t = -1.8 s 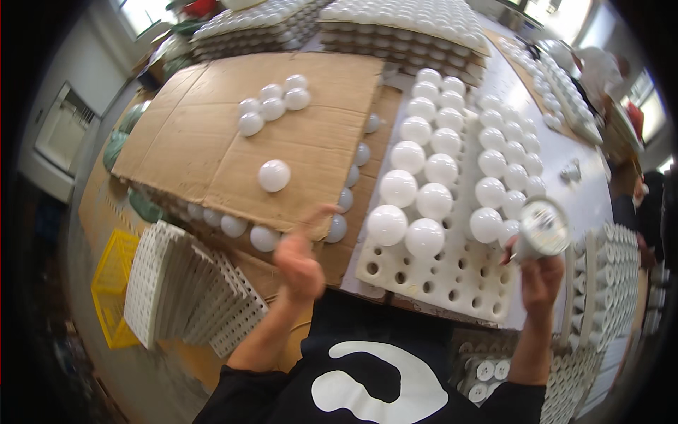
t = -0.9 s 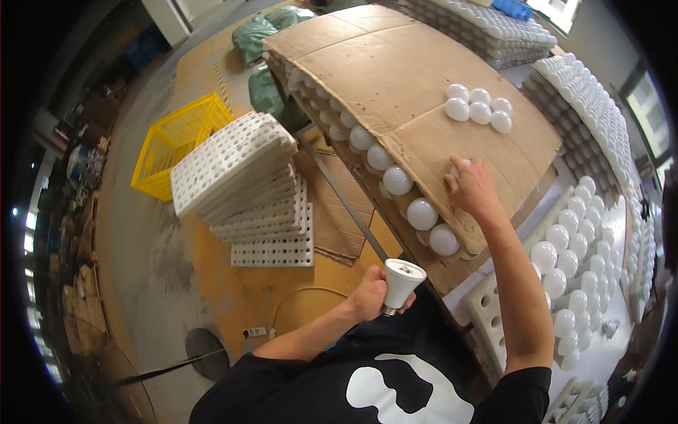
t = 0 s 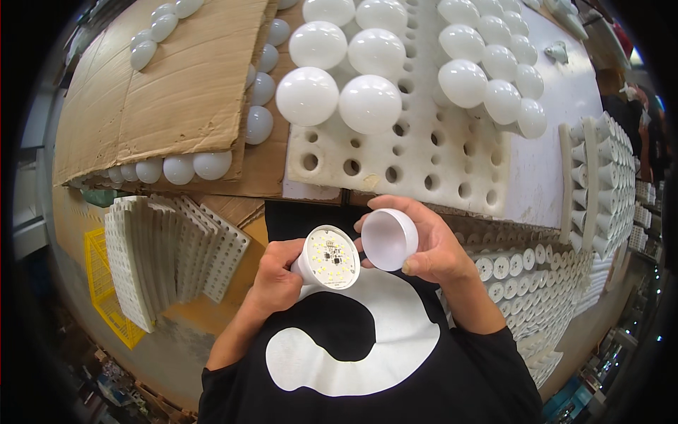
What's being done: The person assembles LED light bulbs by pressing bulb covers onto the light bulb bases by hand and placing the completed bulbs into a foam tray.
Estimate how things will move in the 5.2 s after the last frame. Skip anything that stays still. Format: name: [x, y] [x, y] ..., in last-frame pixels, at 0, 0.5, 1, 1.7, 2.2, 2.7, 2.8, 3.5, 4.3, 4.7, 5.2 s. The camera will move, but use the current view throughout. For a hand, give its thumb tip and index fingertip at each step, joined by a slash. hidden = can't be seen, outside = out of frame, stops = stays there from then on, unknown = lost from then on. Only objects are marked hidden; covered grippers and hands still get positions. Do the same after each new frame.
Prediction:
white LED bulb base: [326, 259] [332, 256] [333, 255] [336, 258] [342, 259] [341, 268] [341, 271] [336, 231] [429, 138] [499, 124] hidden
white dome bulb cover: [389, 238] [391, 237] [387, 238] [376, 249] [378, 253] [379, 264] [379, 268] [380, 220] [460, 136] [533, 128] [465, 132]
left hand: [302, 271]/[324, 249] [311, 270]/[320, 254] [311, 272]/[317, 258] [324, 276]/[322, 264] [318, 275]/[324, 261] [315, 268]/[319, 265] [317, 272]/[319, 269] [316, 241]/[326, 234] [323, 249]/[337, 242] [297, 258]/[311, 250] [319, 247]/[335, 238]
right hand: [406, 270]/[373, 201] [397, 276]/[370, 203] [391, 280]/[366, 205] [372, 291]/[353, 219] [361, 242]/[342, 234] [366, 224]/[339, 243] [365, 229]/[339, 250] [364, 260]/[361, 194] [435, 167]/[472, 109] [500, 150]/[544, 109] [449, 157]/[474, 110]

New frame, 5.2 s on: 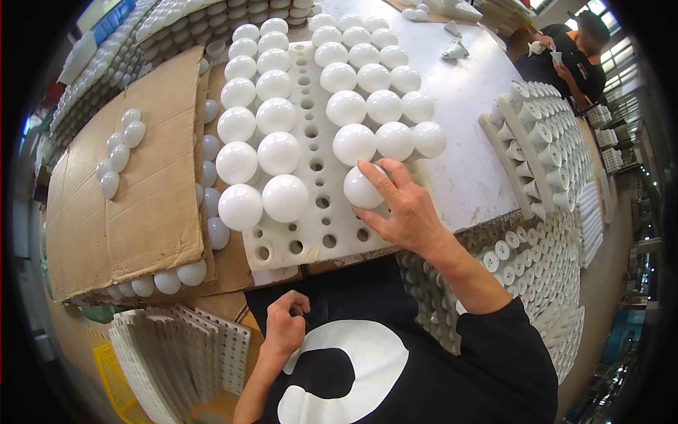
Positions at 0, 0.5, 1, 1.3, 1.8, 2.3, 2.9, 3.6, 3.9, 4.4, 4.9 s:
white LED bulb base: [453, 52] [453, 52] [453, 52] [453, 52] [453, 52] [442, 55] [464, 63] [214, 270] [210, 280] [188, 316] [186, 313]
white dome bulb cover: [135, 134] [135, 134] [135, 134] [135, 134] [135, 134] [135, 134] [135, 134] [135, 134] [135, 134] [135, 134] [147, 159]
left hand: [295, 318]/[305, 307] [333, 254]/[339, 238] [319, 245]/[322, 233] [315, 251]/[323, 234] [316, 234]/[321, 217] [306, 250]/[313, 234] [330, 261]/[336, 252] [222, 256]/[241, 249] [219, 264]/[235, 256] [216, 316]/[211, 301] [207, 323]/[207, 304]
right hand: [364, 210]/[364, 165] [457, 162]/[463, 142] [447, 96]/[454, 91] [426, 79]/[440, 70] [425, 55]/[438, 52] [437, 65]/[436, 68] [464, 90]/[455, 87] [279, 299]/[264, 289] [278, 284]/[260, 275] [129, 150]/[123, 136] [145, 169]/[141, 152]

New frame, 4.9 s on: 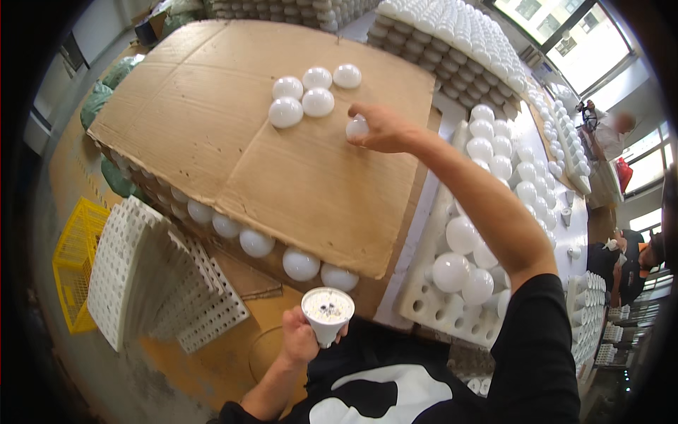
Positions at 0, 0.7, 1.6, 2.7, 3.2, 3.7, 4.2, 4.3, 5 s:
white LED bulb base: [327, 313] [402, 361] [418, 361] [412, 368] [408, 377] [410, 356] [431, 355] [431, 357] hidden
white dome bulb cover: [357, 129] [451, 349] [455, 353] [436, 370] [431, 378] [421, 348] [444, 342] [445, 345] [523, 309]
left hand: [318, 324]/[339, 311] [375, 368]/[391, 356] [393, 372]/[402, 360] [388, 373]/[389, 369] [378, 382]/[388, 376] [389, 359]/[396, 364] [421, 344]/[425, 352] [424, 344]/[429, 351] [383, 359]/[394, 363]
right hand: [352, 137]/[351, 114] [465, 358]/[439, 327] [462, 370]/[440, 331] [433, 346]/[412, 356] [426, 354]/[408, 365] [447, 324]/[415, 329] [453, 364]/[448, 320] [454, 367]/[451, 323] [508, 321]/[531, 297]

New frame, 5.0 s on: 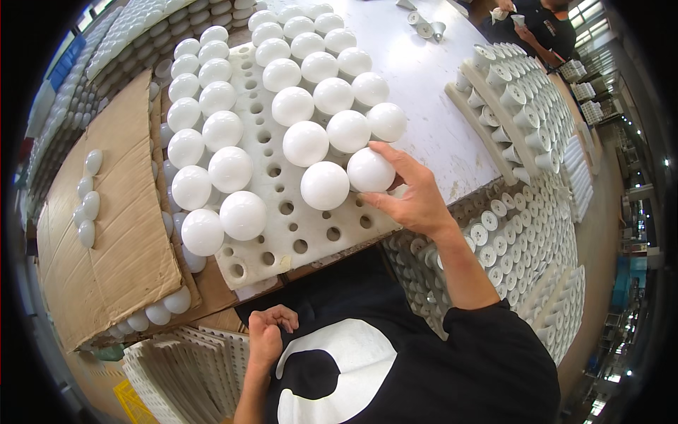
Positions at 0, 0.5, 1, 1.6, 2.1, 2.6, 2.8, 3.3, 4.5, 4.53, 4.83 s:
white LED bulb base: [438, 30] [438, 30] [438, 30] [438, 30] [438, 30] [430, 34] [420, 43] [426, 58] [193, 343] [200, 338] [194, 335]
white dome bulb cover: [91, 205] [91, 205] [91, 205] [91, 205] [91, 205] [91, 205] [91, 205] [91, 205] [86, 191] [91, 192] hidden
white dome bulb cover: [87, 233] [87, 233] [87, 233] [87, 233] [87, 233] [87, 233] [87, 233] [87, 233] [91, 213] [95, 213] [99, 226]
left hand: [277, 332]/[294, 326] [290, 256]/[293, 237] [285, 242]/[286, 216] [284, 225]/[288, 214] [289, 215]/[293, 202] [292, 218]/[298, 200] [292, 235]/[295, 216] [294, 270]/[299, 247] [196, 342]/[207, 319] [201, 333]/[215, 312] [210, 326]/[208, 318]
right hand: [369, 198]/[375, 144] [403, 134]/[406, 111] [408, 71]/[420, 65] [419, 41]/[430, 41] [419, 34]/[430, 38] [415, 44]/[421, 46] [409, 56]/[413, 55] [432, 79]/[427, 76] [88, 227]/[90, 200] [87, 218]/[92, 189] [95, 232]/[99, 207]

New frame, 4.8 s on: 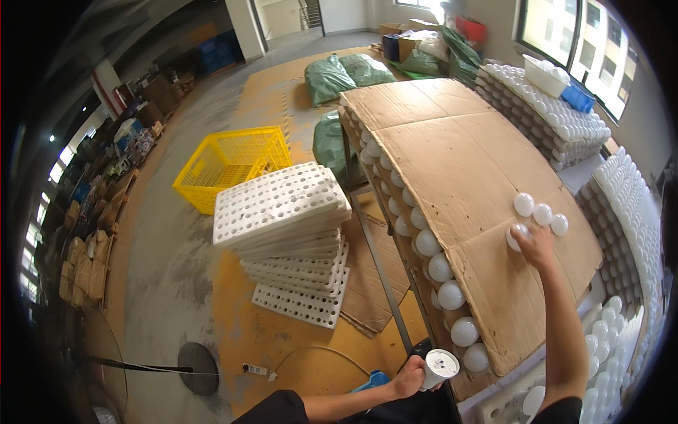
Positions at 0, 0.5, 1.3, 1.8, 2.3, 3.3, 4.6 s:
white LED bulb base: [439, 368] [460, 403] outside outside outside outside outside
white dome bulb cover: [517, 237] [519, 304] stops
left hand: [431, 371]/[444, 374] [442, 401]/[453, 408] outside outside outside outside outside
right hand: [514, 233]/[526, 231] [534, 306]/[539, 294] outside outside outside outside outside

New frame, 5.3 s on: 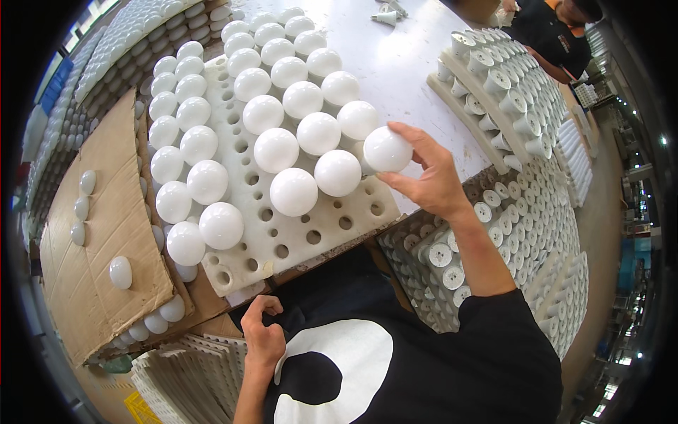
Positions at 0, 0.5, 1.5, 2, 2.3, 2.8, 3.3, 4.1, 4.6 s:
white dome bulb cover: [388, 149] [376, 157] stops
white LED bulb base: [386, 17] [386, 17] [386, 17] [387, 15] [388, 18] [394, 46] [437, 57] [198, 334] [208, 340]
left hand: [268, 329]/[276, 306] [273, 269]/[276, 249] [279, 241]/[282, 225] [270, 220]/[273, 205] [266, 221]/[269, 205] [271, 234]/[274, 216] [284, 282]/[281, 244] [214, 320]/[224, 317] [229, 327]/[230, 323]
right hand: [387, 173]/[393, 124] [374, 149]/[381, 91] [384, 45]/[407, 33] [380, 26]/[396, 12] [380, 31]/[391, 20] [379, 62]/[393, 49] [410, 76]/[425, 61] [150, 254]/[147, 219] [138, 287]/[107, 266]

